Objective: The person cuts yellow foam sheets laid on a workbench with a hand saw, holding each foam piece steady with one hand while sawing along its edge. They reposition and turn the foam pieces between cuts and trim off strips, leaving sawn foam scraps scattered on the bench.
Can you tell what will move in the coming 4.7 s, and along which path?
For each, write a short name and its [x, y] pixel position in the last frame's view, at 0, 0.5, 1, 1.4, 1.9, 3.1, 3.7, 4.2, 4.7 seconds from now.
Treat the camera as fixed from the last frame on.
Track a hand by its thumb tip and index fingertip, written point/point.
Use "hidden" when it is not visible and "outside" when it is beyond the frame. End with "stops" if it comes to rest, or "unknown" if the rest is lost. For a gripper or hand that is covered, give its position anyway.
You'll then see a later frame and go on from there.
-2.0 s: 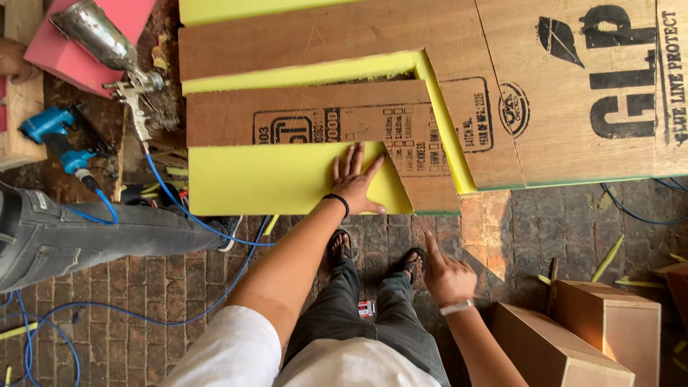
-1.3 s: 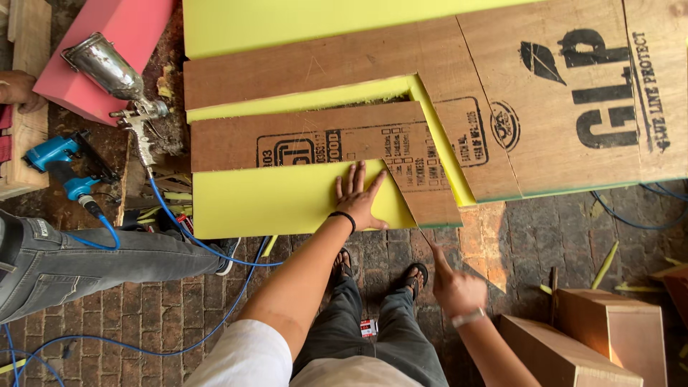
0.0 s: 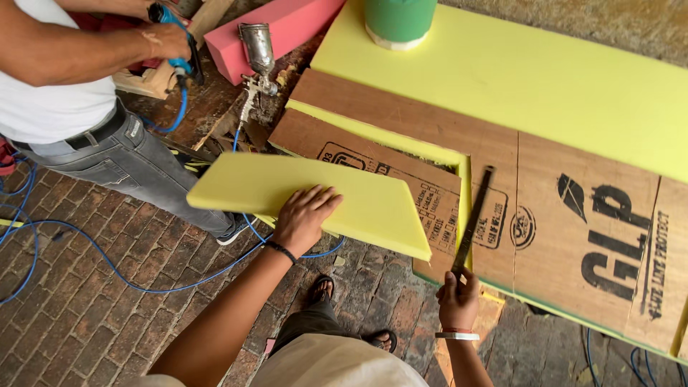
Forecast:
steel hand saw blade: [473, 220] [521, 231] [492, 256] [534, 268] outside [551, 320] [563, 307] [446, 316] [441, 324]
straight yellow foam slab with slanted end: [312, 200] [418, 55] [429, 83] stops
L-shaped yellow foam piece with plywood backing: [382, 169] [382, 169] [369, 181] [375, 167] [511, 226] [516, 253] [510, 247] stops
left hand: [316, 214]/[337, 195] [419, 71]/[455, 46] [382, 218]/[400, 177] [382, 209]/[404, 184] [478, 254]/[493, 255] [530, 307]/[557, 278] [539, 303]/[557, 277] [552, 303]/[559, 279] [537, 297]/[573, 265]
right hand: [448, 273]/[455, 268] [476, 281]/[482, 281] [439, 288]/[447, 293] [470, 304]/[478, 304] outside [507, 333]/[496, 328] [492, 327]/[477, 324] [412, 329]/[405, 326] [395, 341]/[384, 338]

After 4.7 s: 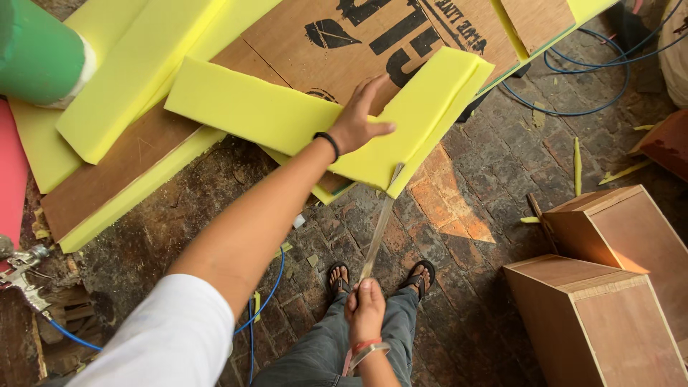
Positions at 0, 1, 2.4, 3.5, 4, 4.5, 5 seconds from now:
steel hand saw blade: [383, 221] [498, 131] [418, 163] [403, 143] [393, 165] [559, 211] [455, 137]
L-shaped yellow foam piece with plywood backing: [306, 129] [405, 154] [422, 101] [427, 78] [435, 72] [422, 101] [362, 92]
long yellow foam strip: hidden hidden [458, 89] [458, 89] [458, 89] [478, 111] [483, 69]
left hand: [398, 124]/[390, 68] [442, 123]/[439, 80] [431, 85]/[437, 55] [394, 151]/[391, 119] [389, 130]/[394, 112] [397, 202]/[384, 151] [386, 186]/[355, 150]
right hand: [367, 275]/[357, 285] [465, 193]/[452, 199] [398, 227]/[390, 234] [391, 216]/[384, 228] [373, 239]/[364, 248] [508, 272]/[494, 276] [461, 202]/[450, 204]

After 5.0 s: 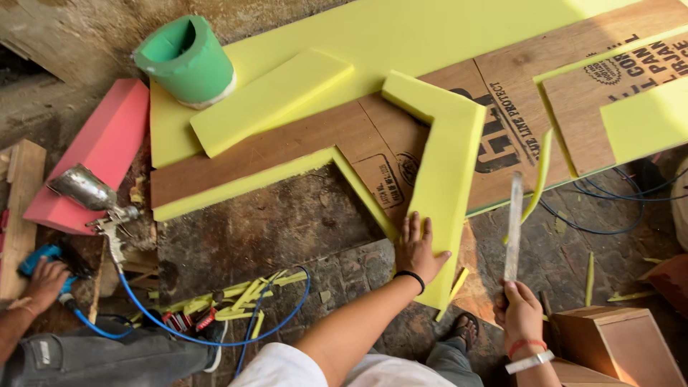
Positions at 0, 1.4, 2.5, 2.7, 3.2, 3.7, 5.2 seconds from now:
steel hand saw blade: [514, 228] [512, 159] [484, 198] [482, 233] [488, 229] [560, 263] [577, 185]
L-shaped yellow foam piece with plywood backing: [446, 172] [373, 165] [380, 175] [379, 175] [382, 174] [367, 180] [448, 189]
long yellow foam strip: [541, 181] [554, 237] stops
short yellow foam strip: hidden hidden hidden [509, 197] [509, 197] [588, 234] [572, 252]
left hand: [446, 252]/[426, 215] [451, 202]/[420, 182] [470, 210]/[458, 182] [473, 212]/[460, 183] [477, 191]/[464, 179] [414, 214]/[415, 184] [491, 188]/[481, 159]
right hand: [510, 284]/[499, 283] [513, 218]/[509, 222] [478, 256]/[475, 265] [479, 272]/[477, 280] [488, 287]/[488, 294] [526, 309]/[520, 315] [538, 215]/[530, 216]

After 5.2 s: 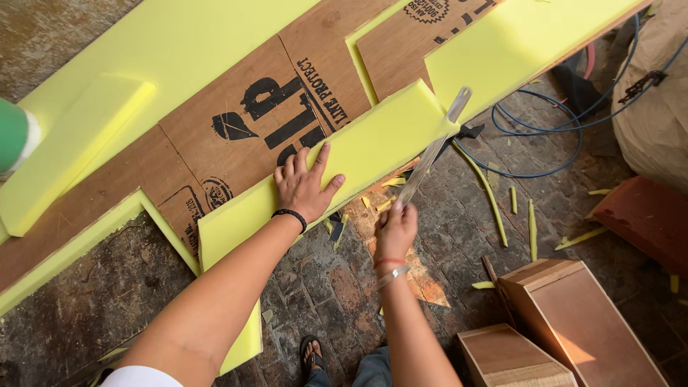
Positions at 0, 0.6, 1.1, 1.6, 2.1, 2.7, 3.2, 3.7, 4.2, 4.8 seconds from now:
steel hand saw blade: [433, 148] [411, 146] [353, 207] [340, 225] [332, 211] [310, 224] [301, 264] [286, 247] [272, 237] [293, 338]
L-shaped yellow foam piece with plywood backing: [290, 191] [292, 193] [293, 194] [301, 192] [305, 186] stops
left hand: [341, 177]/[325, 143] [343, 175]/[326, 141] [347, 171]/[330, 138] [327, 173]/[321, 144] [273, 223]/[256, 194] [275, 223]/[259, 195] [258, 216]/[255, 192] [231, 211]/[239, 188] [222, 207]/[231, 184] [207, 202]/[234, 182]
right hand: [399, 196]/[391, 198] [372, 208]/[365, 214] [330, 255]/[326, 259] [321, 271]/[317, 278] [316, 273]/[314, 279] [308, 291]/[306, 295] [309, 306]/[310, 303] [306, 307]/[305, 315] [298, 313]/[298, 324] outside

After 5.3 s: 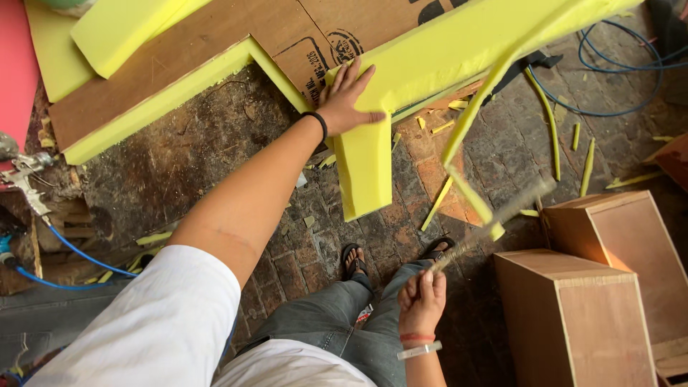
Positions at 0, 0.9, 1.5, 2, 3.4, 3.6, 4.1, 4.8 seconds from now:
steel hand saw blade: [495, 223] [434, 171] [379, 214] [481, 146] [477, 90] [587, 95] [255, 139] [95, 319]
L-shaped yellow foam piece with plywood backing: [430, 59] [417, 46] [425, 42] [412, 51] [352, 41] [305, 55] [167, 188] outside
long bent yellow foam strip: [484, 91] [491, 80] [490, 84] [490, 84] outside [520, 13] hidden hidden
small yellow foam offcut: hidden hidden [400, 201] [525, 208] hidden hidden hidden hidden
left hand: [388, 111]/[370, 61] [402, 114]/[370, 58] [402, 116]/[372, 60] [382, 135]/[356, 83] [317, 173]/[315, 181] [281, 191]/[280, 197] [208, 313]/[218, 306] outside
right hand: [424, 276]/[418, 279] [385, 224]/[378, 228] [344, 249]/[338, 255] [472, 208]/[462, 208] [502, 152]/[497, 154] [533, 141]/[526, 144] [308, 198]/[309, 203] [170, 298]/[170, 300]

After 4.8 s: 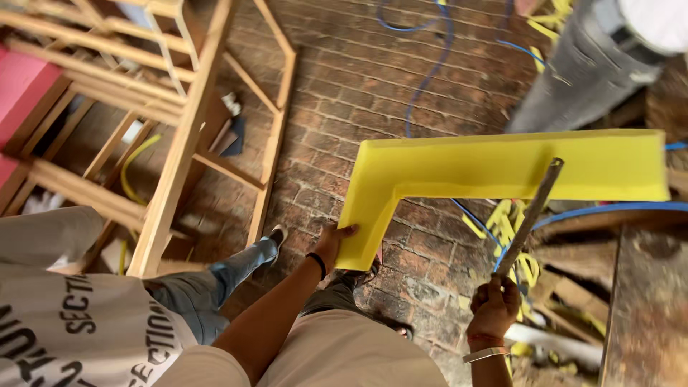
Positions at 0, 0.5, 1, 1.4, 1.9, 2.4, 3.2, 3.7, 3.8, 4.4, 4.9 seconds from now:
steel hand saw blade: [531, 217] [433, 160] [487, 164] [424, 175] [295, 237] outside [235, 378] [245, 381] [240, 385] [270, 327] [413, 226]
L-shaped yellow foam piece with plywood backing: [468, 166] [328, 128] [369, 140] [349, 202] [265, 318] outside outside outside outside outside outside
left hand: [354, 226]/[356, 226] [296, 217]/[303, 221] [341, 228]/[343, 232] [332, 292]/[334, 296] outside outside outside outside outside [324, 374]/[332, 365] [428, 280]/[431, 278]
right hand: [496, 277]/[495, 276] [431, 219]/[430, 220] [489, 230]/[488, 230] [452, 236]/[451, 237] [353, 277]/[353, 280] outside outside outside outside [338, 360]/[332, 349] [447, 289]/[438, 281]

